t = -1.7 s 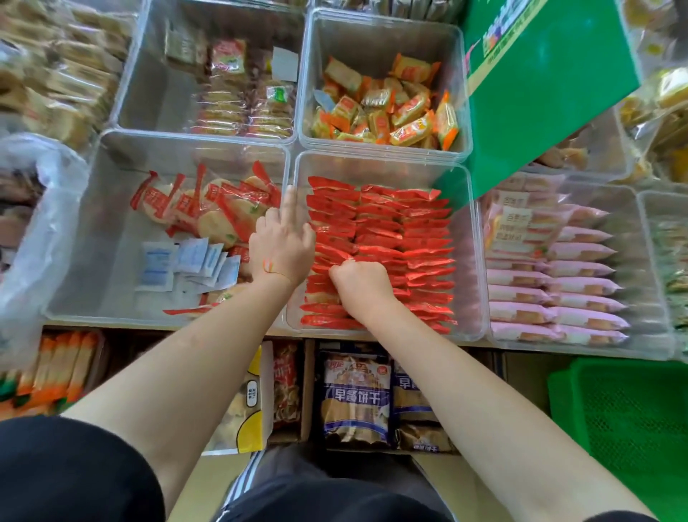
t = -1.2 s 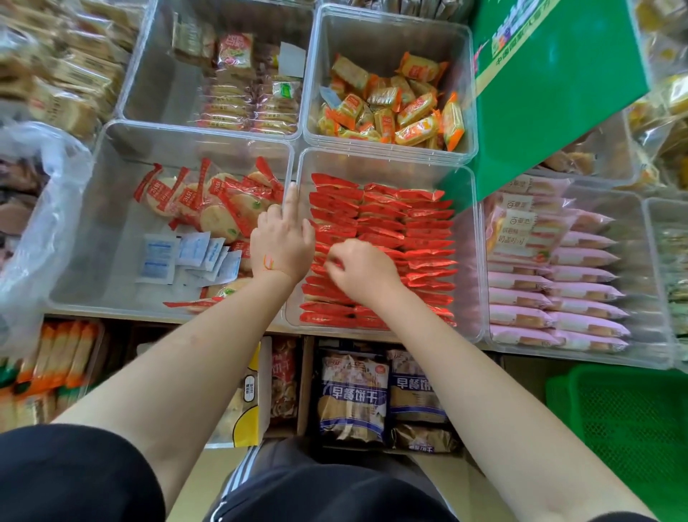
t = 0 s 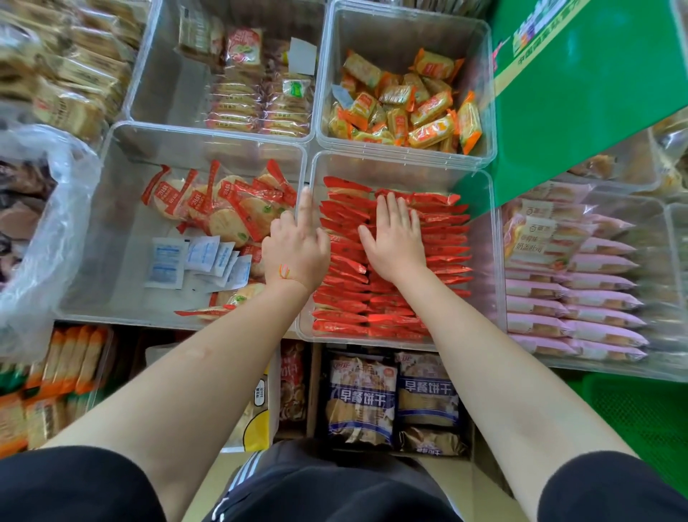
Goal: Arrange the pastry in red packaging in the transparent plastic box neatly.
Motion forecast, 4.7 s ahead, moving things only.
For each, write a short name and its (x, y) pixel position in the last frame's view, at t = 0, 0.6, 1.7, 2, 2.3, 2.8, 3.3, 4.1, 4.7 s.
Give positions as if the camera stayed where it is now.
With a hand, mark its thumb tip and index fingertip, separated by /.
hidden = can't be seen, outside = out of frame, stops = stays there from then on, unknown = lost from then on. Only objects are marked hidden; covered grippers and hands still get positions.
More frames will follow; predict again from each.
left hand: (315, 226)/(300, 187) (315, 228)/(303, 187) (330, 295)/(331, 306) (355, 313)/(334, 318) (358, 302)/(338, 312) (341, 268)/(341, 268) (363, 239)/(366, 206) (368, 225)/(356, 198) (315, 209)/(301, 174)
right hand: (365, 223)/(386, 196) (356, 233)/(380, 204) (392, 312)/(395, 311) (380, 325)/(397, 339) (394, 304)/(406, 328) (393, 280)/(386, 274) (380, 239)/(384, 208) (381, 226)/(391, 198) (337, 224)/(350, 190)

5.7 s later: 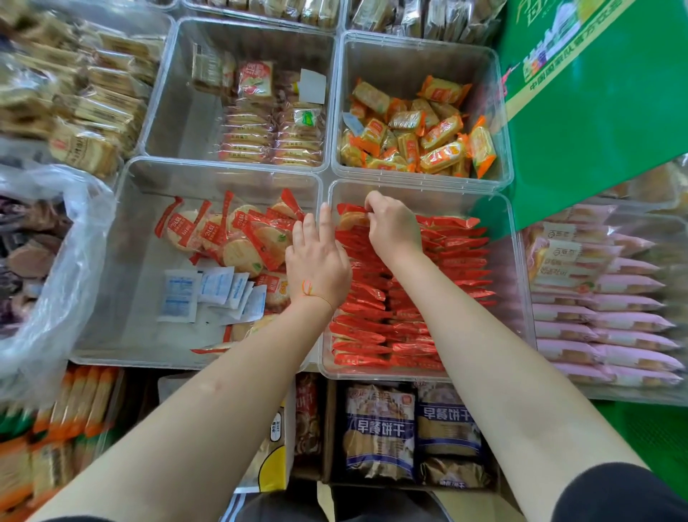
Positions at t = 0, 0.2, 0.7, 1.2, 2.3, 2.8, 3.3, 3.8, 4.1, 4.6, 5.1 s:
left hand: (332, 239)/(320, 204) (332, 238)/(319, 204) (332, 239)/(318, 204) (331, 239)/(319, 204) (328, 253)/(319, 218) stops
right hand: (381, 213)/(373, 213) (353, 224)/(353, 222) (385, 226)/(378, 226) (372, 215)/(366, 217) (361, 257)/(352, 259) (369, 283)/(365, 249) (371, 263)/(362, 252) (381, 285)/(390, 266) (391, 286)/(386, 281) (387, 268)/(375, 263) (394, 269)/(375, 255)

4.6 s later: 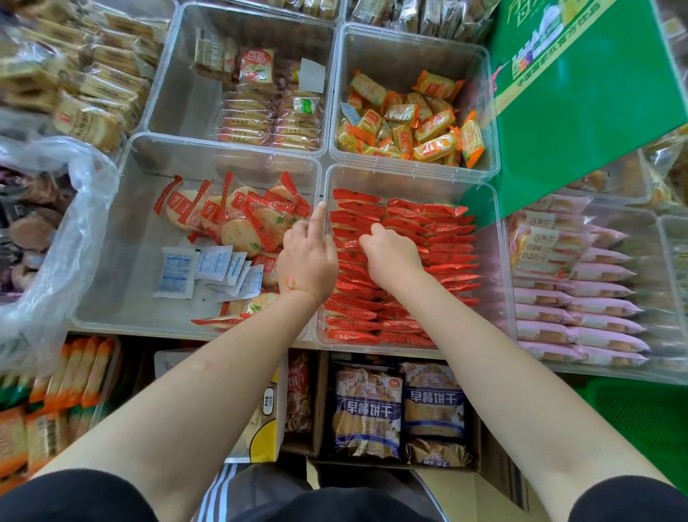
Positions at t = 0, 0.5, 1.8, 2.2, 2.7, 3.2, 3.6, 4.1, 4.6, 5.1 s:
right hand: (380, 250)/(369, 246) (386, 251)/(369, 238) (380, 260)/(382, 260) (373, 267)/(374, 273) (393, 296)/(379, 292) (364, 273)/(367, 270) (393, 294)/(378, 294) (342, 278)/(364, 234) (364, 233)/(378, 203) (363, 204)/(363, 204)

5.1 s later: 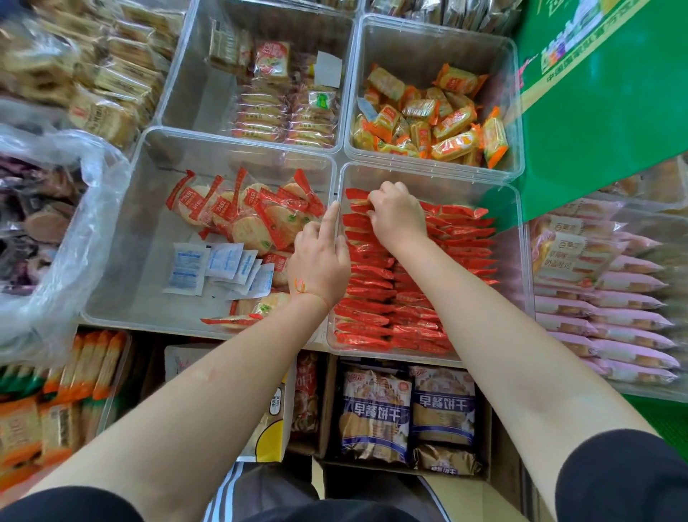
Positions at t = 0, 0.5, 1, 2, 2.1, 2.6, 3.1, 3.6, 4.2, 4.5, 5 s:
red-wrapped pastry packet: (361, 195) (357, 194) (375, 196) stops
left hand: (338, 234)/(331, 200) (338, 234)/(331, 200) (337, 233)/(330, 199) (334, 279)/(333, 244) (345, 294)/(347, 282) (381, 322)/(365, 318) (385, 278)/(384, 247) (377, 257)/(365, 211) (379, 258)/(364, 217) stops
right hand: (378, 204)/(378, 204) (372, 203)/(369, 210) (348, 253)/(362, 220) (387, 308)/(381, 308) (394, 301)/(387, 302) (385, 295)/(379, 297) (446, 265)/(428, 263) (442, 205)/(433, 203) (429, 213)/(429, 212) (438, 216)/(429, 217) (419, 201)/(420, 208)

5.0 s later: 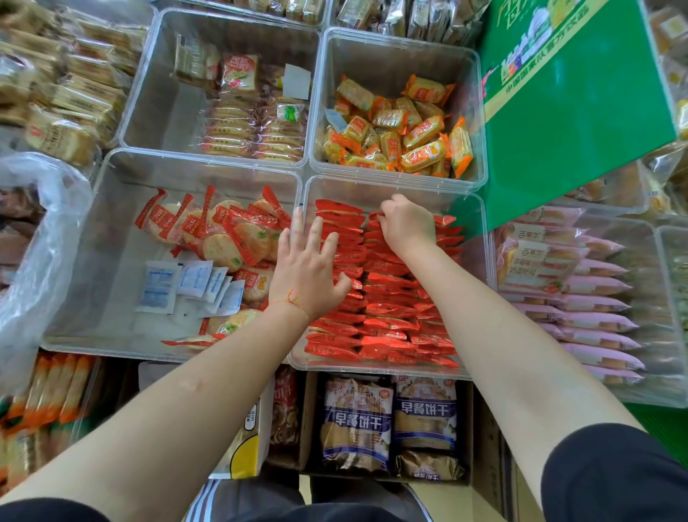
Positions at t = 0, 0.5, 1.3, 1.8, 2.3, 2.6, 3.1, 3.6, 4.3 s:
red-wrapped pastry packet: (378, 217) (382, 216) (381, 219) (390, 217) (394, 217) (390, 220) (394, 215) stops
left hand: (345, 271)/(331, 232) (346, 272)/(331, 232) (346, 272)/(332, 233) (373, 218)/(377, 203) (378, 210)/(378, 209) (366, 208)/(361, 210) (373, 217)/(370, 212) (363, 211)/(360, 212) (369, 222)/(363, 222)
right hand: (387, 212)/(389, 218) (394, 203)/(393, 208) (390, 213)/(391, 214) (416, 215)/(407, 215) (413, 210)/(405, 209) (421, 217)/(412, 217) (400, 231)/(408, 223) (420, 220)/(417, 221) (417, 228)/(416, 231)

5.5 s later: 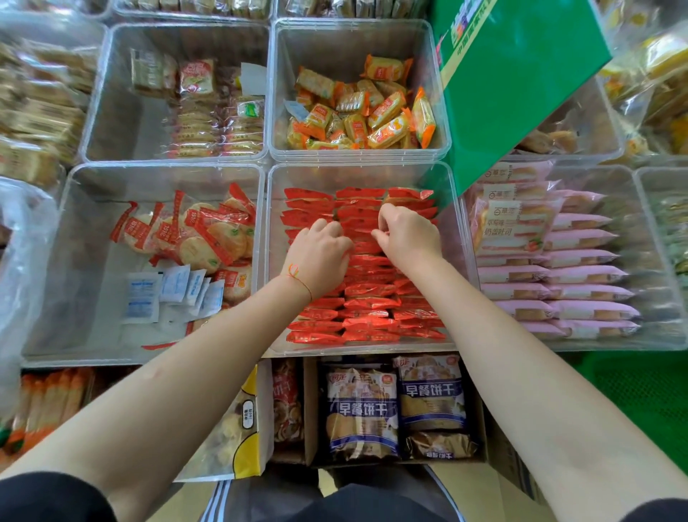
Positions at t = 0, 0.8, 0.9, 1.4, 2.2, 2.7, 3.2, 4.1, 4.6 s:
red-wrapped pastry packet: (362, 235) (361, 234) (361, 235) (359, 243) (363, 242) (360, 254) (363, 245) stops
left hand: (345, 248)/(344, 250) (341, 241)/(343, 235) (345, 239)/(343, 235) (339, 238)/(335, 236) (347, 252)/(338, 249) (334, 243)/(333, 248) (347, 282)/(348, 260) (344, 269)/(342, 266) (343, 267)/(335, 262)
right hand: (373, 226)/(384, 225) (377, 234)/(380, 236) (375, 235)/(380, 236) (367, 257)/(376, 251) (384, 245)/(385, 245) (387, 248)/(390, 250) (366, 294)/(375, 276) (390, 266)/(390, 266) (388, 276)/(389, 277)

